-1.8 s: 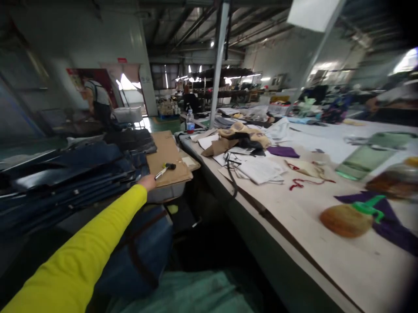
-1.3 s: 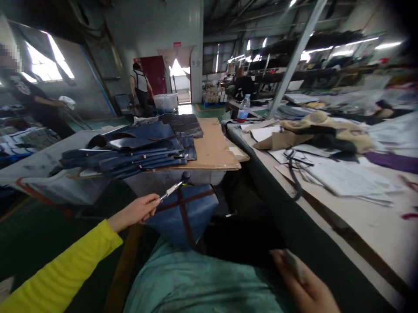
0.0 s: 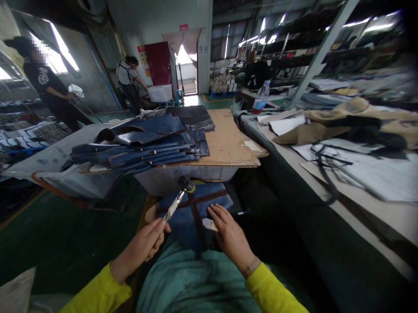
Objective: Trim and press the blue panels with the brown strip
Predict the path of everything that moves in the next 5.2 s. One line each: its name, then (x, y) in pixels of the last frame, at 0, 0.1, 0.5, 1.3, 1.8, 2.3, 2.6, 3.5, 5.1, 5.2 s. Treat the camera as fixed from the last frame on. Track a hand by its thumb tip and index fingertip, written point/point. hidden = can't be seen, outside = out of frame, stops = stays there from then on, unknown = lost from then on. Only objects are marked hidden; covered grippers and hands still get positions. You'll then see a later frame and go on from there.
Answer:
small hammer with black grip: (174, 206) (177, 214) (180, 202) (211, 201) (203, 204) (140, 230) (130, 228) (223, 149) (214, 154) (214, 154)
blue panel with brown strip: (195, 214) (195, 214) (195, 214) (195, 214) (195, 214) (195, 214) (195, 214) (195, 214) (127, 221) (13, 252)
wooden stick tool with wrapped end: (210, 225) (210, 228) (209, 227) (209, 228) (211, 228) (209, 226) (211, 227) (212, 226) (165, 229) (166, 224)
left hand: (168, 222)/(169, 232) (169, 222)/(168, 234) (173, 219)/(171, 230) (199, 207)/(194, 218) (192, 218)/(191, 230) (137, 246)/(140, 259) (130, 245)/(134, 255) (213, 166)/(218, 162) (90, 227)/(97, 216) outside
right hand: (222, 228)/(208, 210) (221, 228)/(208, 210) (222, 229)/(208, 211) (219, 230)/(207, 210) (223, 230)/(209, 211) (220, 226)/(207, 210) (218, 224)/(208, 210) (224, 227)/(208, 209) (162, 230)/(146, 216) (167, 223)/(151, 213)

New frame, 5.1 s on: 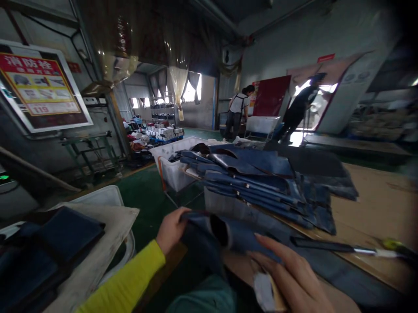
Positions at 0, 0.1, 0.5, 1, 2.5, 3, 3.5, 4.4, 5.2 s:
blue panel with brown strip: (219, 238) (158, 202) (83, 235) (83, 235) (83, 235) (83, 235) hidden hidden hidden
blue panel with brown strip: (247, 160) (247, 160) (247, 160) (247, 160) (238, 152) (238, 211) (284, 292) (286, 310) outside
wooden stick tool with wrapped end: (268, 291) (263, 283) (244, 257) (271, 267) (365, 240) (323, 217) outside outside outside
left hand: (185, 215)/(190, 211) (131, 192)/(133, 188) unknown
right hand: (261, 287)/(247, 255) (265, 283)/(248, 253) (252, 262)/(238, 246) (283, 274)/(272, 266) (338, 221)/(313, 207) (307, 216)/(304, 215) outside outside unknown

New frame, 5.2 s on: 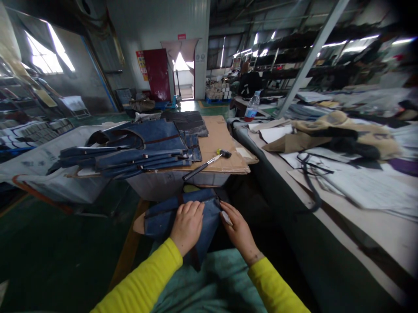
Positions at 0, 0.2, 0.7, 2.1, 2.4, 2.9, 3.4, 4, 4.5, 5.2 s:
wooden stick tool with wrapped end: (226, 218) (226, 218) (228, 216) (202, 202) (188, 207) (187, 210) stops
left hand: (202, 216)/(206, 205) (200, 218)/(205, 207) (202, 209)/(203, 206) (197, 212)/(199, 202) (182, 218)/(185, 207) (175, 232)/(178, 216) (170, 226)/(173, 211) (168, 224)/(170, 211) (170, 219)/(172, 215) (177, 220)/(183, 212)

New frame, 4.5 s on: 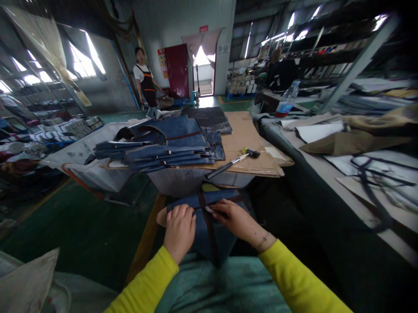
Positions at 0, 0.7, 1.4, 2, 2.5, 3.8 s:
blue panel with brown strip: (208, 224) (205, 211) (204, 213) (195, 215) (192, 211) (221, 214)
wooden stick tool with wrapped end: (210, 210) (208, 209) (201, 209) (195, 210) hidden (221, 212)
left hand: (194, 217)/(195, 213) (200, 219)/(206, 212) (198, 219)/(203, 211) (187, 222)/(191, 211) (170, 227)/(173, 216) (218, 187)/(222, 178)
right hand: (215, 214)/(209, 210) (213, 211)/(208, 211) (219, 213)/(211, 204) (200, 215)/(194, 207) (181, 222)/(174, 212) (227, 219)/(221, 205)

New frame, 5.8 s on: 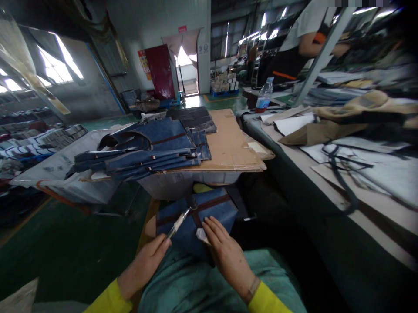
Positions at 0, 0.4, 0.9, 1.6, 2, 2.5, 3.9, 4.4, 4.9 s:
small hammer with black grip: (178, 224) (189, 215) (198, 211) (181, 231) (154, 234) (189, 189) (218, 160) stops
wooden stick tool with wrapped end: (202, 236) (203, 238) (202, 238) (203, 240) (204, 236) (209, 233) (140, 259) (130, 246) (169, 219)
left hand: (169, 238)/(170, 245) (180, 232)/(179, 240) (191, 221)/(188, 231) (172, 251)/(174, 262) (146, 265)/(152, 266) (183, 203)/(184, 197) unknown
right hand: (211, 240)/(202, 224) (213, 241)/(202, 223) (213, 241)/(202, 223) (211, 240)/(202, 225) (210, 240)/(203, 224) (220, 235)/(209, 222) (148, 260)/(133, 239) (140, 248)/(131, 235) (179, 222)/(172, 218)

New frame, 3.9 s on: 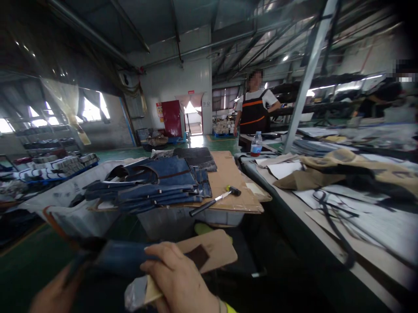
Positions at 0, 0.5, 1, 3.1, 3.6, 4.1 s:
blue panel with brown strip: (163, 170) (163, 170) (163, 170) (182, 176) (154, 217) (195, 259)
wooden stick tool with wrapped end: (144, 291) (134, 279) (169, 259) hidden (199, 188) (241, 218)
right hand: (150, 294)/(141, 268) (142, 282)/(135, 268) (179, 262)/(172, 257) unknown

